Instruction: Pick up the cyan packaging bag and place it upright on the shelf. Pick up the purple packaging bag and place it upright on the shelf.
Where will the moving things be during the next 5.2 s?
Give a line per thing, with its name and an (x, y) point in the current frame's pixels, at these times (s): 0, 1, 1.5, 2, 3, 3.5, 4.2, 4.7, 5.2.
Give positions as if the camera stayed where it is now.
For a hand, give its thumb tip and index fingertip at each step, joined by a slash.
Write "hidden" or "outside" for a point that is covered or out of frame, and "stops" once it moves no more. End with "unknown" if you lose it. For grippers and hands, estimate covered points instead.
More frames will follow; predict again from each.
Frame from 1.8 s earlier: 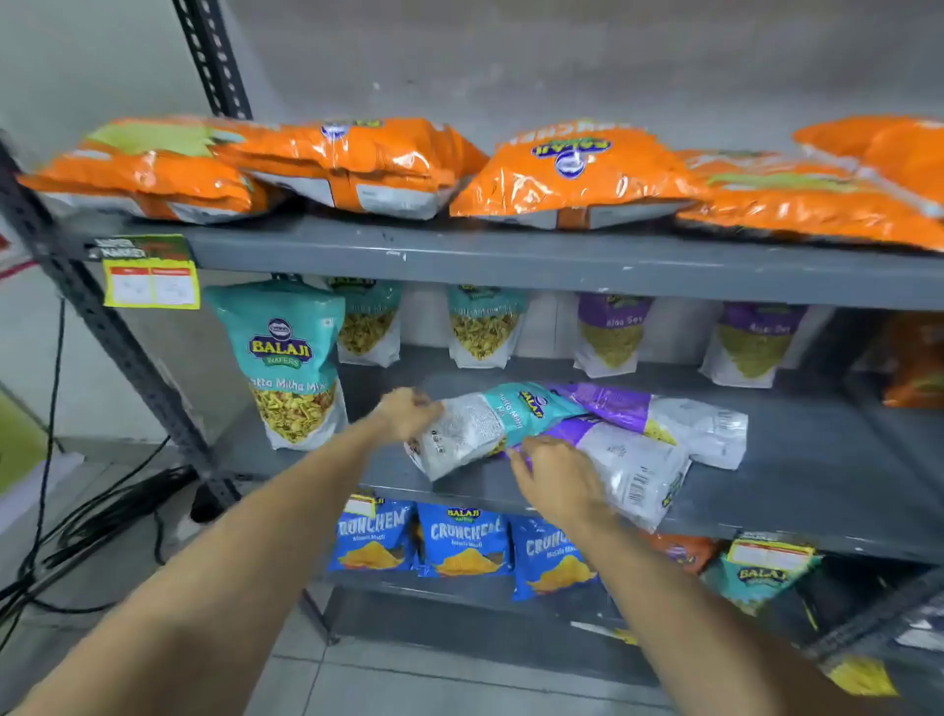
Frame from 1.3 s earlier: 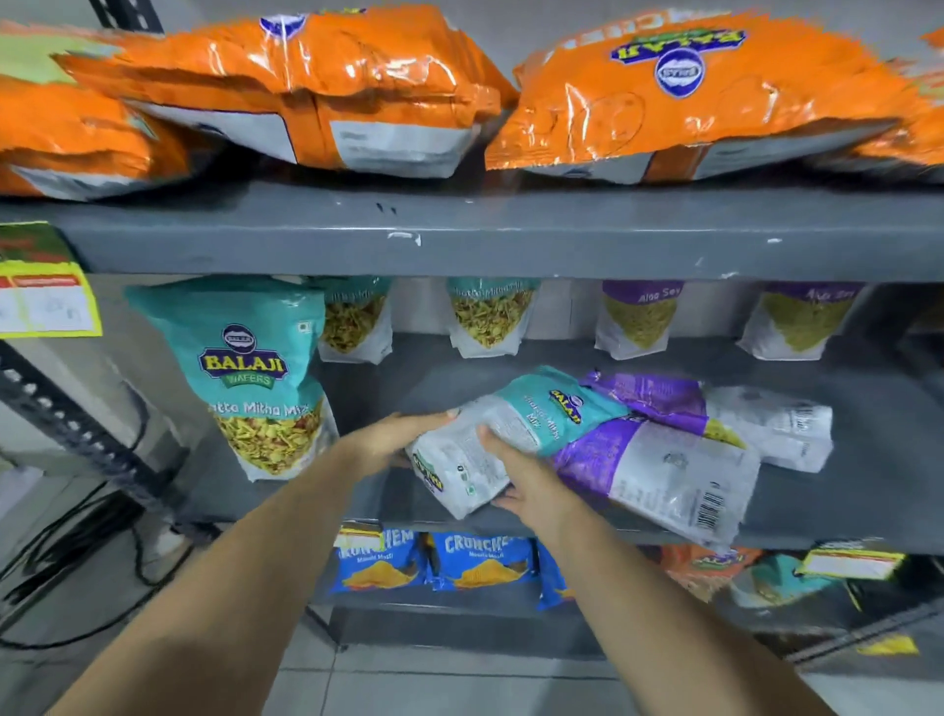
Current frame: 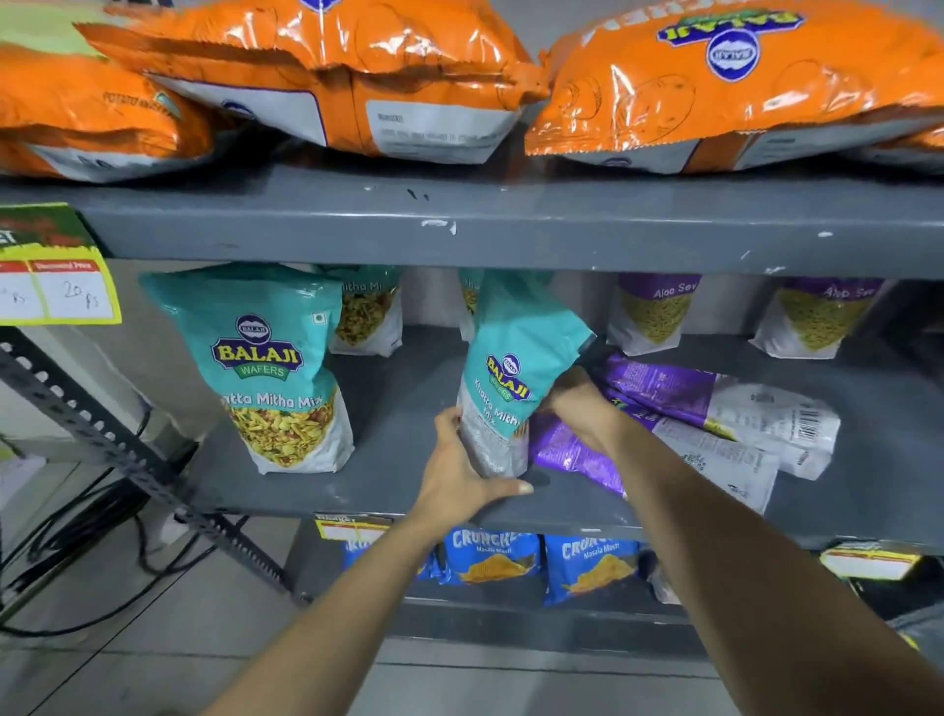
cyan Balaji snack bag: (513, 372) (491, 370) (474, 371) stops
purple Aloo Sev bag: (718, 409) (718, 409) (718, 409) (720, 401) (918, 373) (885, 381) (935, 377) outside outside
left hand: (532, 489)/(471, 417) (458, 343)/(456, 328) (513, 415)/(520, 434) (694, 376)/(682, 385) (891, 347)/(895, 333) outside/(885, 413) outside/(891, 374) (910, 332)/(866, 316) (673, 426)/(646, 406)
right hand: (532, 410)/(519, 380) (516, 353)/(511, 332) (709, 348)/(701, 346) (802, 396)/(794, 418) (931, 465)/(920, 412) outside/(922, 409) outside/(930, 381) outside outside

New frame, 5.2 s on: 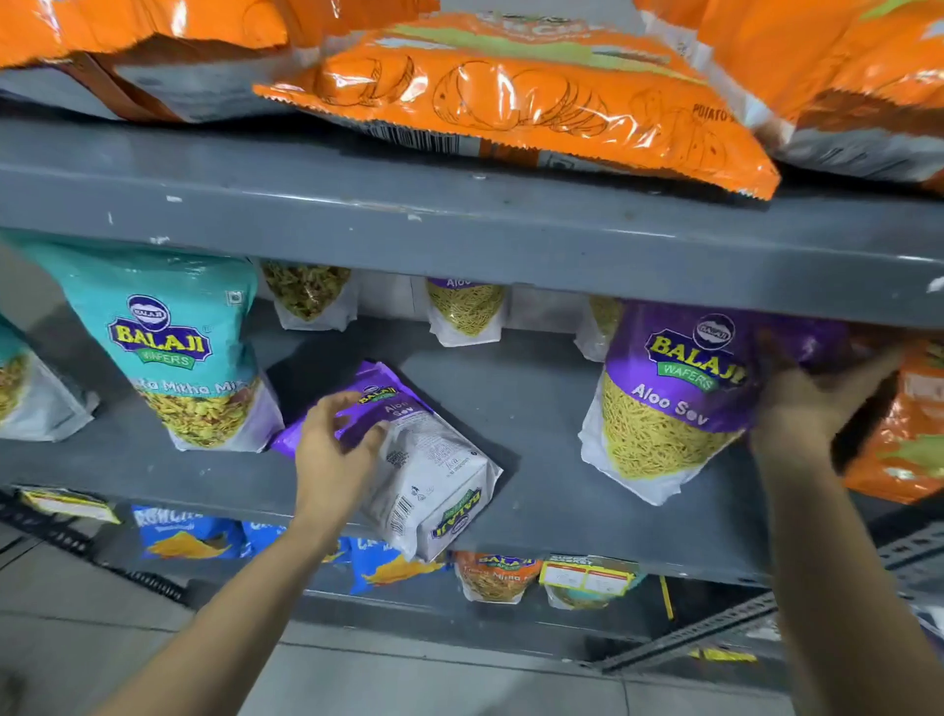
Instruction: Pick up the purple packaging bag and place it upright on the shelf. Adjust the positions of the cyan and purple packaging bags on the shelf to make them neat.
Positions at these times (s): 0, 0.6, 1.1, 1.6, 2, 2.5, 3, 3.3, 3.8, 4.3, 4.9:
cyan Balaji snack bag: (170, 343) (170, 343) (170, 343) (170, 343) (170, 343) (170, 343) (170, 343) (170, 343) (170, 343) (200, 341) (219, 346)
purple Aloo Sev bag: (395, 461) (393, 458) (407, 435) (447, 360) (451, 354) (466, 363) stops
left hand: (381, 422)/(360, 399) (371, 454)/(335, 475) (408, 446)/(401, 441) (411, 409)/(399, 389) (450, 478)/(413, 423) (440, 424)/(427, 368) (438, 318)/(428, 297) (410, 355)/(355, 368) (293, 464)/(262, 479) (195, 445)/(156, 413) (199, 448)/(176, 416)
right hand: (756, 322)/(867, 321) (671, 418)/(697, 411) (461, 466)/(464, 458) (508, 431)/(498, 406) (487, 406)/(481, 391) (487, 406)/(490, 358) (514, 327)/(515, 312) (555, 375)/(574, 360) (455, 517)/(460, 515) (215, 459)/(271, 406) (232, 455)/(267, 419)

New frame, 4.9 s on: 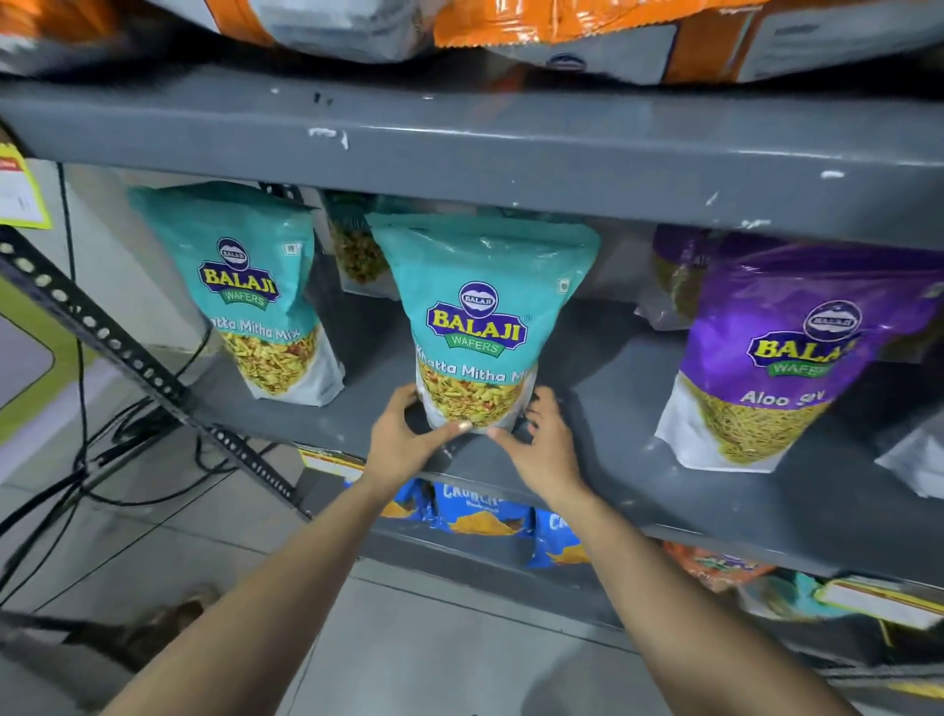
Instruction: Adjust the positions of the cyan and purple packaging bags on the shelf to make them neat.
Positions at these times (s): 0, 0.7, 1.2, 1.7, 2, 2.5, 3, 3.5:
cyan Balaji snack bag: (478, 325) (450, 329) stops
purple Aloo Sev bag: (922, 450) (922, 450) (922, 450) (922, 450) (922, 450) outside outside outside
purple Aloo Sev bag: (789, 354) (789, 354) (749, 365) (743, 367) stops
left hand: (465, 424)/(432, 391) (663, 465)/(614, 417) (709, 465)/(660, 419) (700, 470)/(646, 417) (683, 487)/(648, 496) outside/(932, 450) outside outside
right hand: (488, 433)/(517, 400) (743, 475)/(819, 428) (712, 477)/(753, 441) (706, 480)/(749, 433) (823, 518)/(856, 482) outside outside outside

